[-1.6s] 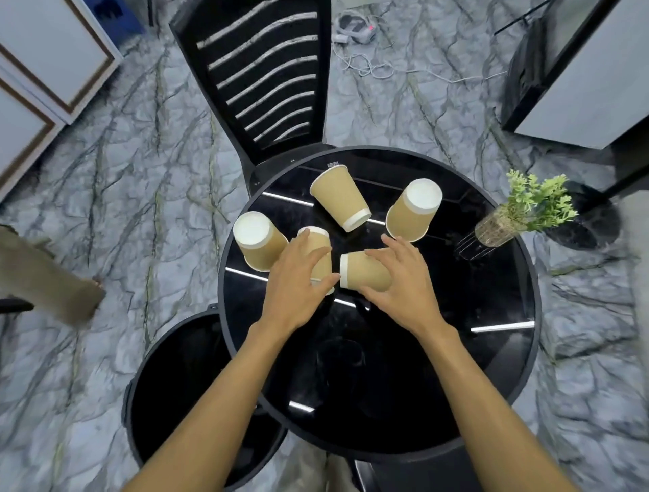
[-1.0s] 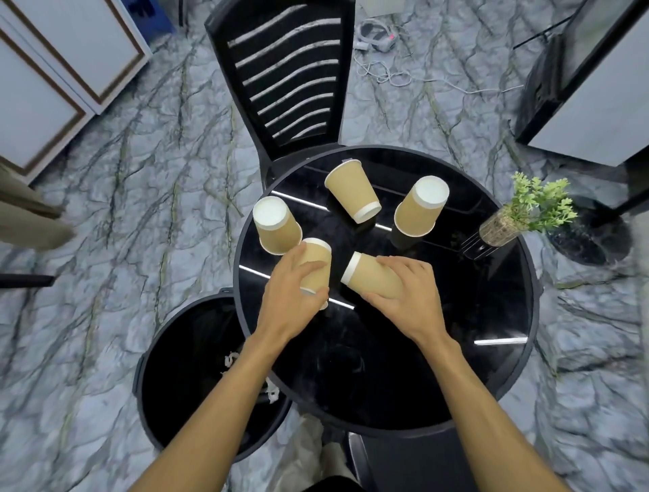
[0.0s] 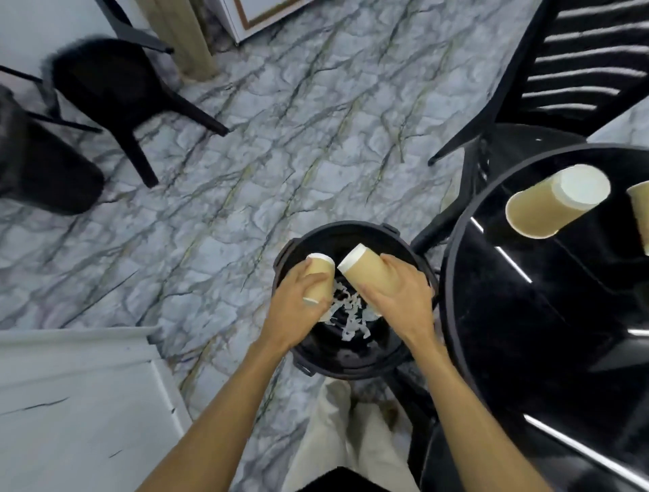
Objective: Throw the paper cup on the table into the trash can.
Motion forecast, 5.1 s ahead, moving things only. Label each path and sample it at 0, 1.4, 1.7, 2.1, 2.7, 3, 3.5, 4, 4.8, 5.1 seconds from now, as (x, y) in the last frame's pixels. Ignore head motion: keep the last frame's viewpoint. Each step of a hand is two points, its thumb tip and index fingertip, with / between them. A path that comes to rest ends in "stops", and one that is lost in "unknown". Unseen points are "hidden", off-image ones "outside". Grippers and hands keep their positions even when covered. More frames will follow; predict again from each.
brown paper cup: (318, 281) (334, 327) stops
brown paper cup: (368, 271) (372, 331) stops
brown paper cup: (556, 201) (556, 201) (556, 201) (542, 209) (502, 224) (496, 225) (411, 247) (314, 264) (350, 309) (350, 309)
brown paper cup: (641, 215) (641, 215) (641, 215) (641, 215) (628, 220) (617, 225) (519, 229) (369, 229) (376, 286) (377, 300)
left hand: (332, 297)/(327, 272) (510, 327)/(515, 286) (587, 318)/(599, 276) (633, 227)/(642, 193) (597, 213)/(613, 186) (601, 218)/(614, 191) (493, 272)/(497, 243) (323, 277)/(320, 251) (324, 288)/(322, 268) (378, 255)/(378, 231)
right hand: (360, 282)/(379, 261) (554, 354)/(573, 321) (623, 353)/(644, 324) outside outside outside (569, 278)/(598, 242) (375, 261)/(381, 229) (359, 293)/(357, 276) (411, 270)/(410, 248)

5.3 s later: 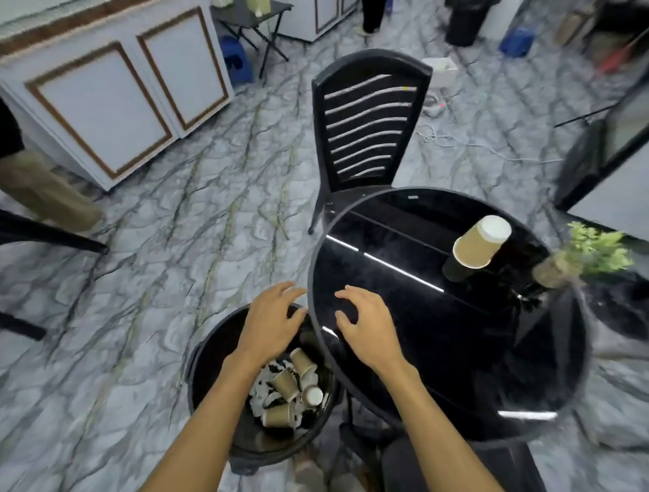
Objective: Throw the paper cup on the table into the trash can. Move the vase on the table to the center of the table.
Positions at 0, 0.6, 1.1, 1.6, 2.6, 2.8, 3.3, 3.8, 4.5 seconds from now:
brown paper cup: (482, 241) (482, 241) (482, 241) (484, 240) (403, 284) (330, 300) (281, 384) stops
left hand: (304, 306)/(305, 287) (419, 288)/(419, 259) (424, 266)/(424, 246) (422, 266)/(424, 244) (335, 312)/(328, 286) (264, 347)/(253, 322) (203, 414)/(197, 396) (201, 368)/(200, 354) (395, 297)/(395, 272)
right hand: (338, 312)/(335, 291) (474, 305)/(491, 280) (479, 244)/(503, 221) (475, 240)/(493, 216) (397, 286)/(403, 254) (320, 305)/(322, 271) (255, 388)/(260, 345) (252, 346)/(251, 323) (455, 316)/(467, 299)

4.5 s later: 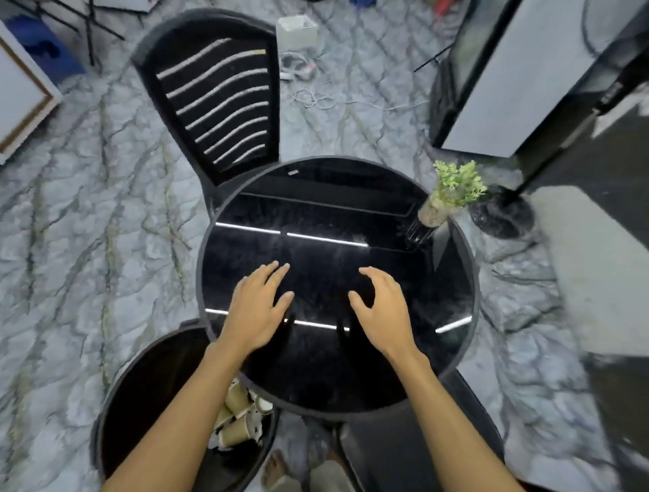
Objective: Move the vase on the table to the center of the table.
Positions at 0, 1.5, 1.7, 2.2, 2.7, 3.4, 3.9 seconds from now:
glass vase with green plant: (434, 210) (440, 208) (433, 209) (381, 230) (345, 248) stops
left hand: (290, 291)/(285, 263) (344, 240)/(341, 220) (344, 239)/(340, 221) (322, 244)/(318, 223) (295, 275)/(291, 252) stops
right hand: (351, 291)/(359, 268) (433, 199)/(461, 201) (428, 203)/(457, 198) (373, 229)/(401, 209) (334, 251)/(359, 233) stops

